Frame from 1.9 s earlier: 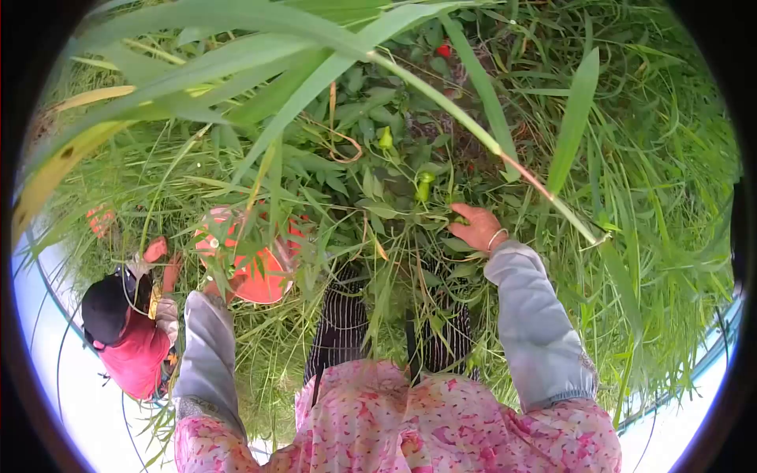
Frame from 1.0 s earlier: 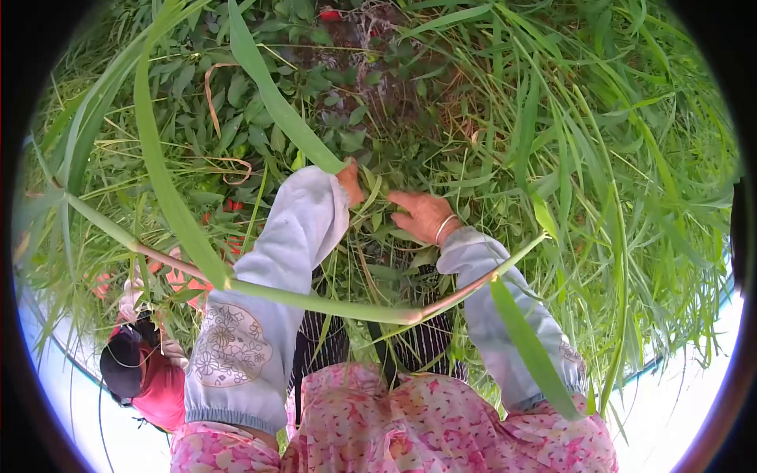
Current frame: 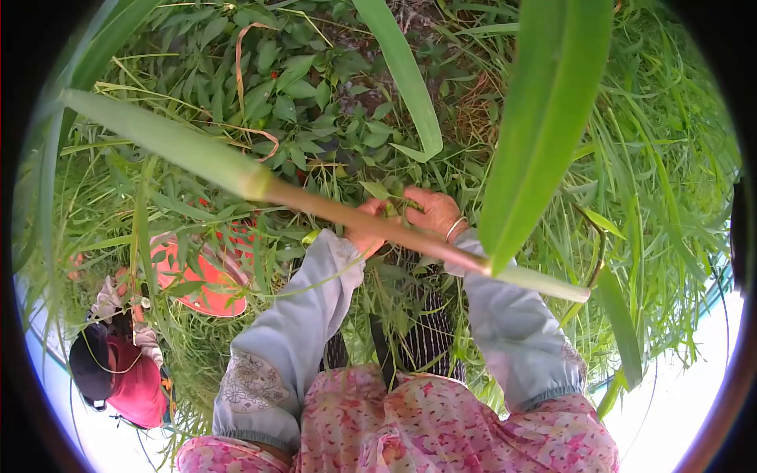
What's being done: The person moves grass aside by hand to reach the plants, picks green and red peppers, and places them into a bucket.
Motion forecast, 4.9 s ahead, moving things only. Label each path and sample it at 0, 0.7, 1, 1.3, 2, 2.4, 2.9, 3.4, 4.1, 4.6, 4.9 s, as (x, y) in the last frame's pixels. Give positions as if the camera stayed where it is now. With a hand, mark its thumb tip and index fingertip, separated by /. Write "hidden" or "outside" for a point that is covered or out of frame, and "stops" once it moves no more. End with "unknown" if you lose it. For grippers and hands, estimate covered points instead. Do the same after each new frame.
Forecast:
small green pepper: (392, 215) (316, 227) (370, 182) (369, 205) (365, 309) outside outside outside outside outside outside
handful of green peppers: hidden hidden hidden hidden hidden (359, 456) outside (355, 448) outside outside outside
left hand: (396, 219)/(392, 201) (332, 236)/(331, 231) (372, 192)/(377, 174) (400, 197)/(396, 191) (390, 326)/(383, 306) outside outside outside outside outside outside
right hand: (406, 212)/(403, 196) (405, 211)/(405, 199) (400, 212)/(400, 199) (399, 212)/(400, 201) (407, 251)/(407, 209) (349, 462)/(327, 443) outside (318, 445)/(303, 416) (427, 360)/(447, 341) outside unknown

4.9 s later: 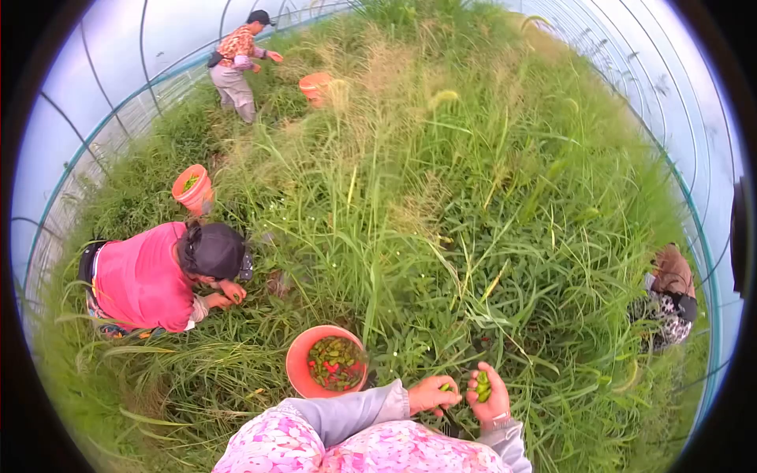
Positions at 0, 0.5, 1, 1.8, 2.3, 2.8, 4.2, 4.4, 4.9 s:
long grass stalk with leaves: (493, 321) (493, 321) (493, 321) (493, 321) (493, 321) (533, 357) (510, 381) (497, 372) (503, 402)
small green pepper: (445, 388) (436, 380) (333, 362) hidden hidden hidden hidden hidden hidden
handful of green peppers: (483, 385) (476, 364) (360, 363) hidden hidden hidden hidden hidden hidden
left hand: (458, 399)/(456, 397) (450, 387)/(450, 387) (336, 360)/(334, 356) (430, 368)/(434, 361) (456, 366)/(446, 359) (488, 426)/(488, 425) (436, 346)/(438, 342) (432, 345)/(436, 339) (426, 345)/(428, 339)
right hand: (491, 369)/(484, 365) (487, 348)/(478, 345) (369, 364)/(365, 359) (463, 362)/(462, 353) (495, 437)/(497, 441) (498, 408)/(495, 397) (454, 409)/(445, 407) (436, 387)/(426, 370) (533, 385)/(544, 369)

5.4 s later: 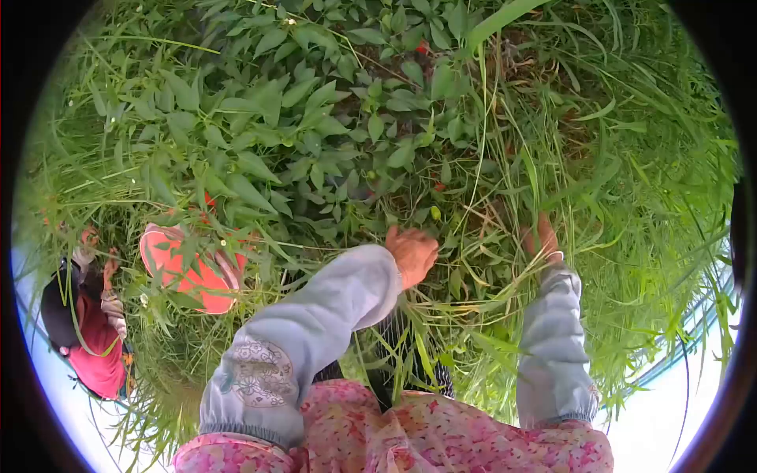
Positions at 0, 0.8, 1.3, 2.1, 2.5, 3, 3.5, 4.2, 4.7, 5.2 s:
small red pepper: hidden hidden hidden (302, 181) (302, 181) (302, 181) (302, 181) (300, 200) (298, 214) (324, 217)
left hand: (433, 257)/(431, 250) (426, 247)/(442, 242) (353, 204)/(366, 191) (294, 163)/(308, 148) (320, 155)/(331, 143) (250, 209)/(253, 208) (263, 216)/(275, 210) (264, 210)/(275, 202) (263, 209)/(282, 197) (295, 207)/(299, 201)
right hand: (522, 227)/(537, 208) (356, 198)/(373, 170) (363, 222)/(353, 198) (414, 259)/(399, 250) (428, 263)/(428, 251) (420, 271)/(409, 261) (360, 240)/(353, 228) (291, 197)/(289, 185) (292, 223)/(296, 204) (310, 223)/(321, 221)

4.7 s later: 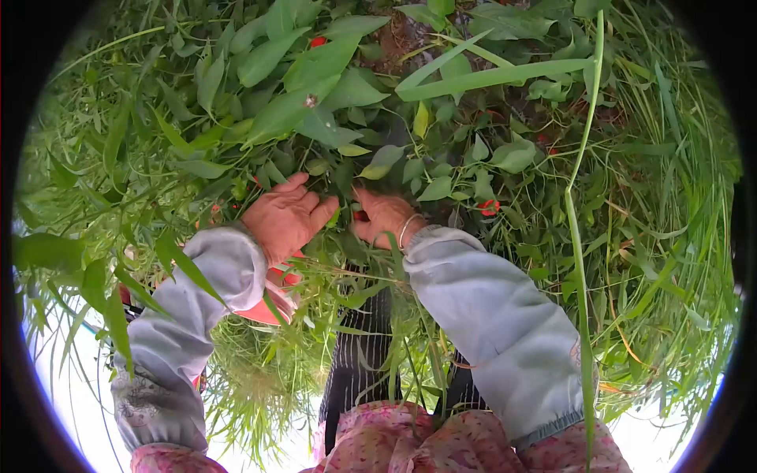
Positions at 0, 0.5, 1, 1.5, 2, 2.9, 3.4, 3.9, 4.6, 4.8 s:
small red pepper: (361, 216) (399, 238) (435, 204) (397, 207) (365, 219) hidden hidden hidden (354, 232) (349, 228)
handful of green peppers: hidden hidden hidden hidden (198, 138) (304, 119) (328, 117) (331, 141) (368, 145) (381, 147)
left hand: (306, 224)/(331, 200) (353, 212)/(358, 201) (360, 192)/(383, 154) (282, 154)/(315, 104) (256, 131)/(236, 128) (298, 128)/(301, 117) (329, 126)/(327, 105) (316, 154)/(326, 119) (334, 96)/(349, 76) (361, 163)/(369, 122)
right hand: (355, 225)/(356, 196) (378, 239)/(395, 231) (419, 216)/(414, 146) (355, 212)/(347, 182) (336, 222)/(318, 155) (352, 239)/(349, 212) (343, 238)/(337, 207) (336, 239)/(333, 206) (322, 248)/(303, 204) (320, 251)/(311, 225)

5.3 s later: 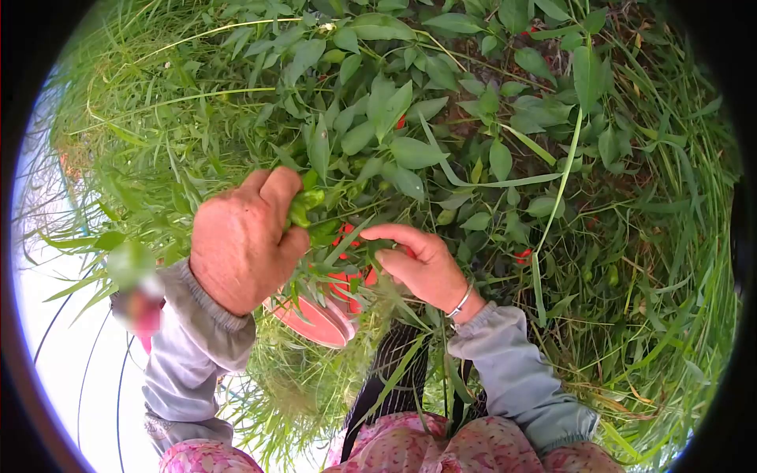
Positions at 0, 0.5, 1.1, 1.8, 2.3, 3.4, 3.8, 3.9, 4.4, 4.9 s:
handful of green peppers: (303, 207) (314, 278) (378, 314) hidden hidden hidden hidden hidden hidden hidden
leafy pepper plant branch: (373, 225) (388, 248) (388, 267) (384, 275) (390, 273) (400, 267) (399, 266) (397, 265) (389, 261) (382, 249)
left hand: (281, 229)/(286, 192) (344, 300)/(337, 273) (371, 322)/(367, 297) (297, 335)/(295, 315) (334, 269)/(338, 232) (347, 251)/(350, 219) (329, 238)/(333, 211) (325, 238)/(329, 210) (355, 327)/(364, 307) (347, 286)/(343, 250)
right hand: (380, 258)/(368, 237) (381, 249)/(379, 251) (376, 277)/(375, 277) (371, 277)/(372, 276) (376, 284)/(377, 280) (384, 284)/(385, 282) (382, 282)/(384, 281) (381, 281)/(383, 279) (378, 266)/(372, 246) (379, 254)/(373, 242)

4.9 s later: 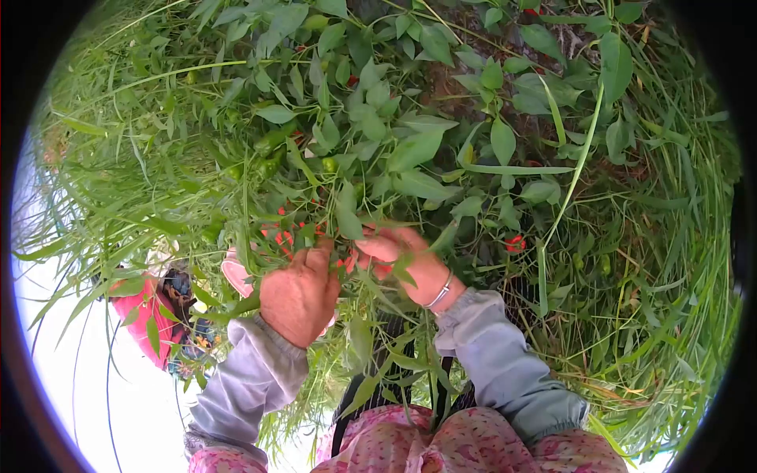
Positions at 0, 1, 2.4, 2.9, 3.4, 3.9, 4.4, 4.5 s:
small green pepper: hidden (316, 159) (316, 159) (316, 159) (316, 159) (315, 197) (314, 250) (353, 241)
leafy pepper plant branch: (364, 236) (398, 244) (403, 242) (418, 236) (394, 236) (401, 238) (398, 239) (395, 239)
left hand: (327, 277)/(322, 238) (366, 234)/(359, 214) (315, 284)/(307, 260) (252, 278)/(254, 282) (231, 277)/(226, 277) (311, 179)/(309, 153) (317, 236)/(310, 215) (346, 231)/(340, 205)
right hand: (362, 242)/(354, 227) (395, 248)/(388, 237) (405, 249)/(399, 225) (430, 247)/(419, 234) (401, 245)/(392, 227) stops

